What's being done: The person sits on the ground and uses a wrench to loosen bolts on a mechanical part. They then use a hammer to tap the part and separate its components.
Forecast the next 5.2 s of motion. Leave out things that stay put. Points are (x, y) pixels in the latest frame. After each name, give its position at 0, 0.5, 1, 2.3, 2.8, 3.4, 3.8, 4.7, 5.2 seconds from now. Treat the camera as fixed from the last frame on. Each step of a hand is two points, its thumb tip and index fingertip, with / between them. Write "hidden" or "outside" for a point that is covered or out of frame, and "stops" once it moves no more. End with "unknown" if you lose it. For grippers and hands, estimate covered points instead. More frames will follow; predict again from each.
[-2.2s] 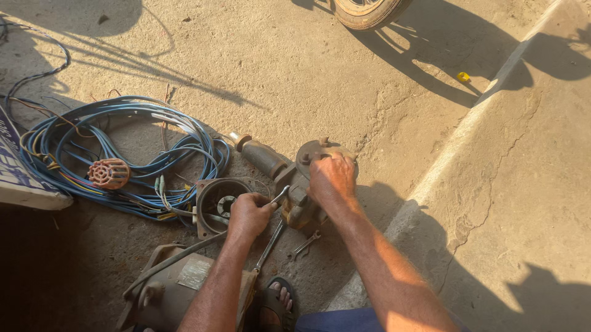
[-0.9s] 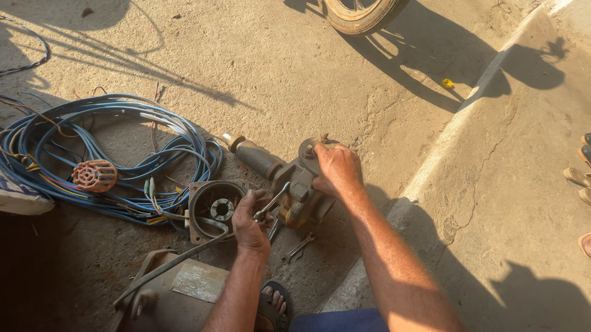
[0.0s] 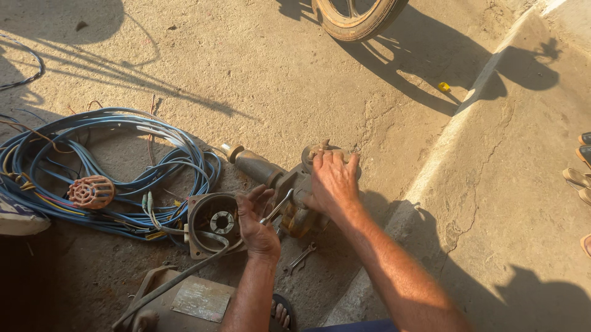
rusty pump casing with rotor shaft and flange: (295, 189) (295, 187) (289, 182) (285, 199) (276, 202) (281, 197) (274, 201) stops
silver open-ended wrench: (277, 207) (288, 206) (280, 192) (281, 187) (279, 177) (277, 167) (273, 168) (254, 231) (254, 234)
left hand: (237, 198)/(263, 188) (228, 205)/(258, 192) (214, 193)/(244, 171) (286, 178)/(288, 171) (295, 162)/(290, 169) (282, 163)/(280, 170) (276, 160)/(277, 165) (261, 209)/(265, 213) (259, 203)/(263, 210)
right hand: (311, 188)/(324, 152) (287, 196)/(309, 156) (302, 180)/(314, 149) (280, 211)/(294, 178) (283, 205)/(289, 178) (288, 205)/(288, 178) (288, 209)/(288, 181) (284, 210)/(286, 180) (281, 210)/(284, 181)

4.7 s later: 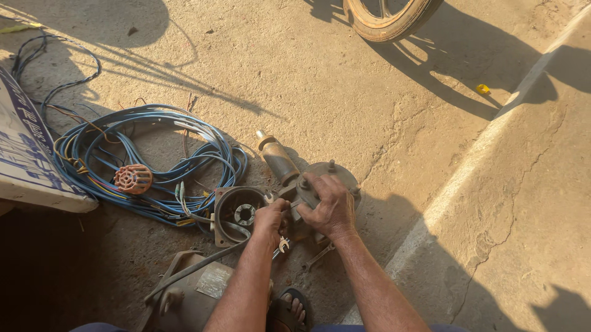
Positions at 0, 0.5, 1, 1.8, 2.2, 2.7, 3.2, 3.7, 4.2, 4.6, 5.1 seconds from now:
rusty pump casing with rotor shaft and flange: (299, 194) (298, 192) (298, 193) (299, 192) (298, 192) (298, 192) (302, 188) (329, 177) (360, 157) (357, 166) (352, 166)
silver open-ended wrench: (277, 223) (276, 226) (277, 227) (281, 229) (280, 231) (280, 233) (258, 212) (271, 217) (279, 218) (265, 216) (211, 204)
left hand: (285, 202)/(288, 206) (283, 196)/(286, 203) (284, 196)/(288, 203) (286, 195)/(285, 202) (283, 195)/(288, 204) (281, 199)/(284, 204) (264, 208)/(268, 208) (277, 211)/(284, 219) (289, 217)/(287, 222) (276, 209)/(278, 214) (204, 196)/(220, 193)
right hand: (305, 202)/(308, 175) (303, 203)/(306, 175) (304, 203)/(306, 174) (302, 205)/(306, 176) (301, 203)/(305, 176) (303, 203)/(306, 175) (316, 172)/(319, 157) (368, 142)/(377, 137) (382, 171)/(400, 167) (324, 170)/(329, 168) (327, 178)/(331, 185)

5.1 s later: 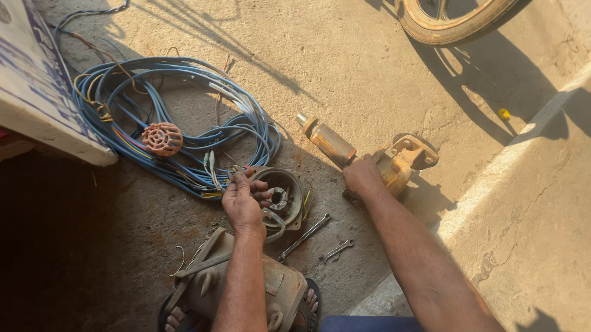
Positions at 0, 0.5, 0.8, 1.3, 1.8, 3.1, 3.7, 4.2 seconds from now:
rusty pump casing with rotor shaft and flange: (380, 169) (360, 200) (345, 199) (361, 202) (368, 208) (389, 188) (346, 205) (352, 205)
silver open-ended wrench: (242, 180) (275, 177) (315, 202) (339, 199) (347, 198) hidden (350, 206) (355, 207)
left hand: (238, 170)/(252, 170) (283, 173)/(291, 177) (319, 188)/(318, 194) (353, 198)/(352, 195) (358, 201)/(354, 199) (354, 209)/(350, 199) (334, 202)/(333, 202) (345, 226)/(341, 211)
right hand: (351, 175)/(353, 183) (326, 207)/(329, 206) (367, 181)/(365, 173) (385, 229)/(384, 219) (387, 234)/(387, 223) (344, 158)/(355, 145) (357, 157)/(361, 166) (358, 169)/(368, 178)

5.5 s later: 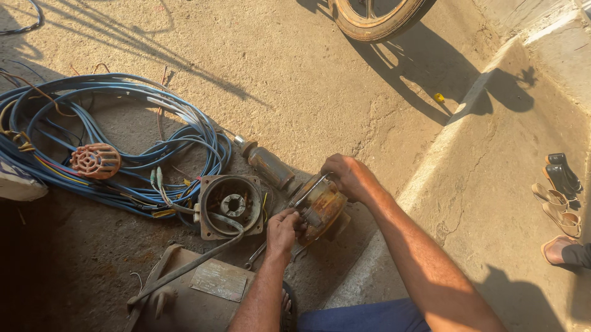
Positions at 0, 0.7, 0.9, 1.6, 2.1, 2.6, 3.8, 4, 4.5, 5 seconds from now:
silver open-ended wrench: (309, 192) (293, 220) (304, 209) (330, 180) (318, 225) (295, 237) (352, 213) (352, 259) (342, 255) (348, 251)
left hand: (296, 213)/(299, 208) (301, 217)/(298, 214) (294, 214)/(298, 209) (299, 220)/(297, 206) (288, 211)/(295, 207) (294, 209)/(291, 219) (289, 207)/(294, 210) (284, 207)/(287, 210) (287, 205)/(284, 218) (283, 206)/(283, 211)
right hand: (325, 174)/(323, 174) (295, 225)/(294, 213) (278, 226)/(288, 214) (348, 168)/(347, 177) (326, 225)/(325, 224) (282, 257)/(288, 245) (362, 214)/(353, 215) (356, 255)/(350, 257) (338, 250)/(333, 253) (345, 250)/(339, 251)

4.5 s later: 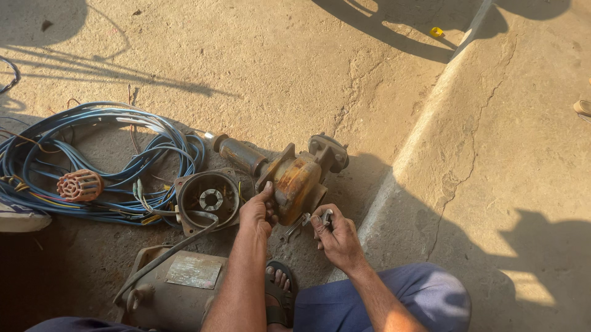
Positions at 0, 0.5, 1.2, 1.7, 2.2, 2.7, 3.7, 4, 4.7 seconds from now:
rusty pump casing with rotor shaft and flange: (290, 177) (289, 177) (290, 177) (289, 177) (287, 177) (286, 178) (281, 177) (282, 182) (269, 191)
silver open-ended wrench: (319, 219) (321, 214) (326, 208) (327, 208) (327, 208) (333, 206) (332, 145) (341, 189) (310, 223)
left hand: (268, 181)/(267, 194) (265, 182)/(266, 186) (262, 179)/(264, 192) (261, 178)/(262, 192) (257, 182)/(258, 192) (285, 231)/(276, 231) (270, 208)/(259, 195) (269, 204)/(255, 185) (269, 200)/(239, 177)
right hand: (312, 215)/(312, 218) (315, 213)/(314, 216) (320, 209)/(317, 212) (323, 207)/(321, 211) (321, 208)/(319, 211) (326, 201)/(328, 207) (327, 150)/(336, 153) (335, 196)/(351, 192) (303, 244)/(324, 219)

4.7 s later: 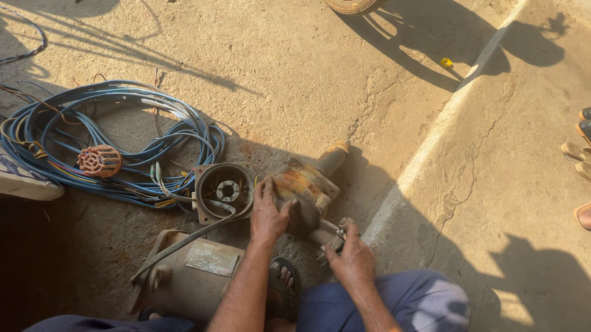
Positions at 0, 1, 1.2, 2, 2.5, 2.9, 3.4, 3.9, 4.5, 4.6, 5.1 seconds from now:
rusty pump casing with rotor shaft and flange: (301, 192) (299, 174) (297, 161) (297, 145) (293, 143) (293, 145) (292, 142) (292, 143) (288, 142) (291, 146) (290, 137)
silver open-ended wrench: (332, 228) (308, 186) (311, 158) (322, 170) (309, 170) (310, 168) (312, 166) (303, 164) (311, 166) (311, 166) (300, 161)
left hand: (294, 202)/(268, 176) (273, 169)/(256, 172) (288, 164)/(285, 162) (269, 118)/(258, 110) (267, 116)/(256, 108) (268, 122)/(258, 110) (267, 123)/(255, 111) (266, 124)/(254, 111) (266, 122)/(256, 111) stops
right hand: (324, 247)/(346, 225) (289, 199)/(309, 177) (295, 161)/(298, 154) (318, 169)/(317, 170) (308, 166)/(308, 166) (308, 163)/(308, 163) (305, 174)/(307, 169) (308, 171)/(310, 167) (307, 133)/(324, 148) (330, 106)/(345, 123) (307, 170)/(316, 168)

